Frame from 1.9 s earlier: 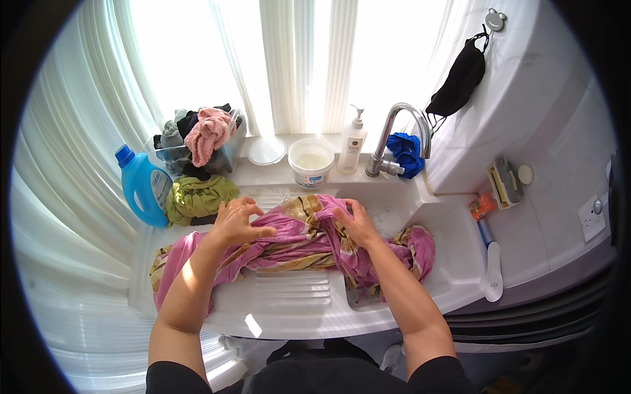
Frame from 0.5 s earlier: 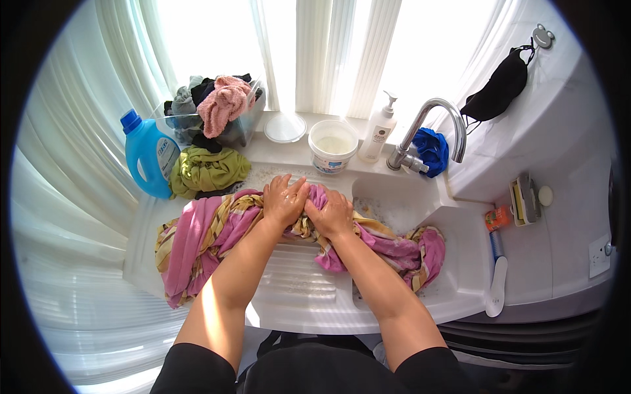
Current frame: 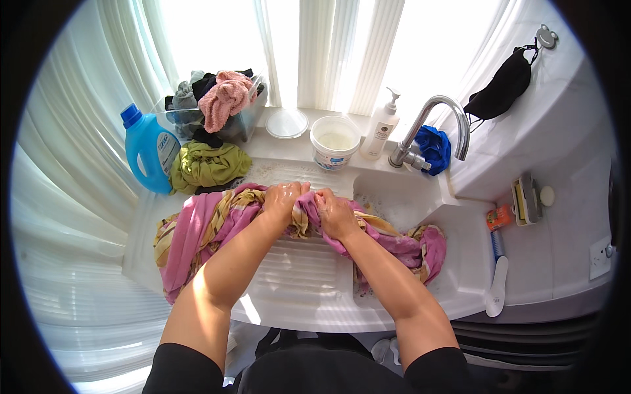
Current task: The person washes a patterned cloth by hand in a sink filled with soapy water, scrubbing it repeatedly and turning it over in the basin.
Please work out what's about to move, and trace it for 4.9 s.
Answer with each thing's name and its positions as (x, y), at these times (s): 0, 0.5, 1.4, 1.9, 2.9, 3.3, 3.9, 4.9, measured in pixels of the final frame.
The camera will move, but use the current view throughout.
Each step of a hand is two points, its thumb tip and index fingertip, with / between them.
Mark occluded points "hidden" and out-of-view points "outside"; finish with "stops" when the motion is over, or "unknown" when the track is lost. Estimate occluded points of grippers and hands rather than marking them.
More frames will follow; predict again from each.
pink and yellow patterned cloth: (300, 219) (297, 251) (293, 212) (298, 220) (295, 241) (302, 240) (303, 244) (305, 225)
left hand: (307, 193)/(295, 199) (312, 263)/(299, 222) (308, 192)/(293, 182) (305, 204)/(301, 190) (310, 259)/(295, 246) (315, 256)/(307, 224) (311, 264)/(305, 234) (305, 207)/(297, 214)
right hand: (312, 208)/(318, 202) (329, 264)/(334, 229) (312, 201)/(325, 186) (306, 210)/(313, 191) (308, 269)/(310, 250) (315, 269)/(310, 227) (311, 273)/(312, 240) (306, 221)/(319, 204)

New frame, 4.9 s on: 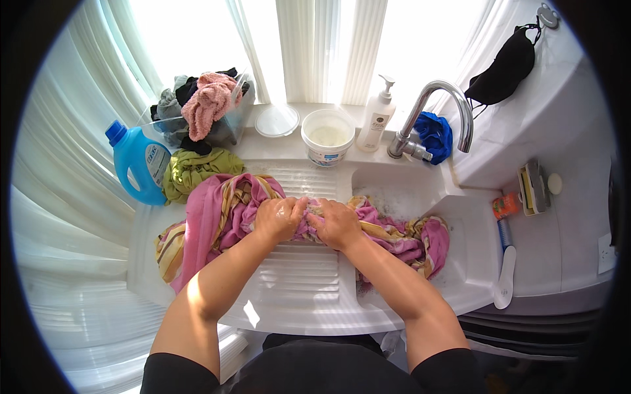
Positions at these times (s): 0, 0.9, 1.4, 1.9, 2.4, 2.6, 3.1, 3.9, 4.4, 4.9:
pink and yellow patterned cloth: (304, 227) (297, 262) (294, 250) (305, 238) (307, 251) (326, 253) (349, 246) (324, 251) (321, 244) (295, 256)
left hand: (303, 209)/(295, 216) (309, 289)/(297, 256) (309, 255)/(294, 251) (313, 211)/(298, 217) (282, 285)/(282, 261) (316, 264)/(303, 248) (394, 207)/(392, 176) (364, 226)/(363, 208) (321, 243)/(308, 208) (250, 236)/(234, 223)
right hand: (305, 223)/(317, 204) (305, 303)/(307, 262) (300, 276)/(317, 252) (316, 228)/(319, 213) (350, 268)/(354, 250) (424, 251)/(432, 245) (430, 220)/(445, 205) (379, 222)/(384, 211) (395, 228)/(403, 223) (330, 230)/(337, 213)

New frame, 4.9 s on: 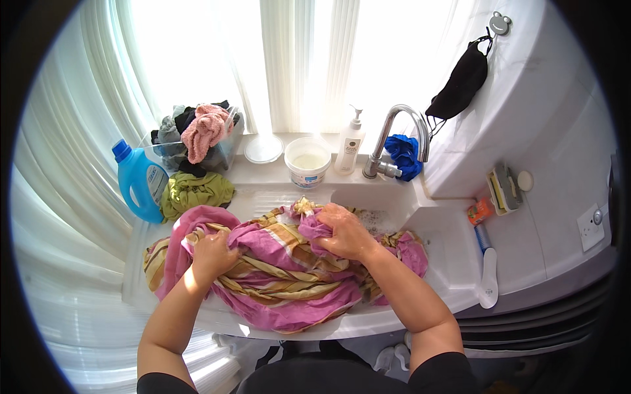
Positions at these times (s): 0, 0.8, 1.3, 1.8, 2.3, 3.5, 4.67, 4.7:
left hand: (242, 249)/(228, 238) (295, 267)/(277, 232) (297, 254)/(284, 233) (295, 244)/(281, 228) (288, 221)/(277, 215) (291, 225)/(273, 214) (292, 218)/(287, 209) (293, 231)/(289, 219)
right hand: (313, 240)/(319, 225) (298, 282)/(305, 248) (297, 273)/(299, 240) (292, 258)/(294, 233) (289, 239)/(300, 218) (297, 232)/(307, 216) (291, 232)/(301, 209) (294, 245)/(300, 217)

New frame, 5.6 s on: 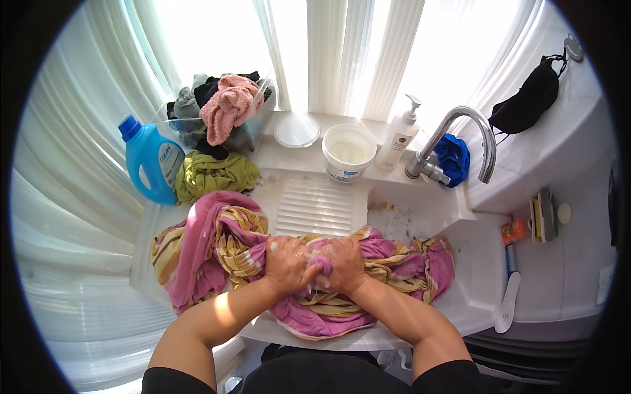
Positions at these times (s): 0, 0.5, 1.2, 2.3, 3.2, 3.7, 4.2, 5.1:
pink and yellow patterned cloth: (304, 271) (303, 281) (304, 272) (304, 270) (309, 260) (321, 272) (337, 272) (332, 255)
left hand: (320, 270)/(310, 252) (321, 296)/(307, 279) (323, 258)/(307, 247) (331, 306)/(321, 266) (325, 239)/(315, 244) (331, 248)/(312, 252) (387, 236)/(350, 244) (375, 237)/(372, 222)
right hand: (313, 274)/(320, 253) (317, 301)/(327, 274) (320, 267)/(329, 246) (314, 310)/(328, 268) (318, 269)/(329, 246) (352, 270)/(369, 244) (419, 268)/(426, 277) (384, 238)/(386, 227)

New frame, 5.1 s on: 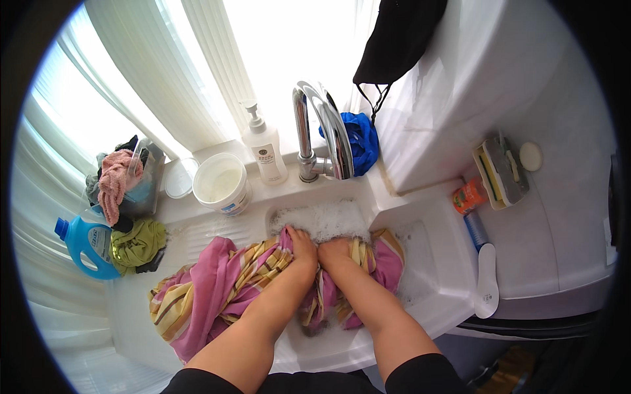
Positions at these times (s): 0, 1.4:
left hand: (311, 248)/(305, 233) (321, 249)/(315, 224)
right hand: (318, 248)/(320, 234) (334, 257)/(345, 228)

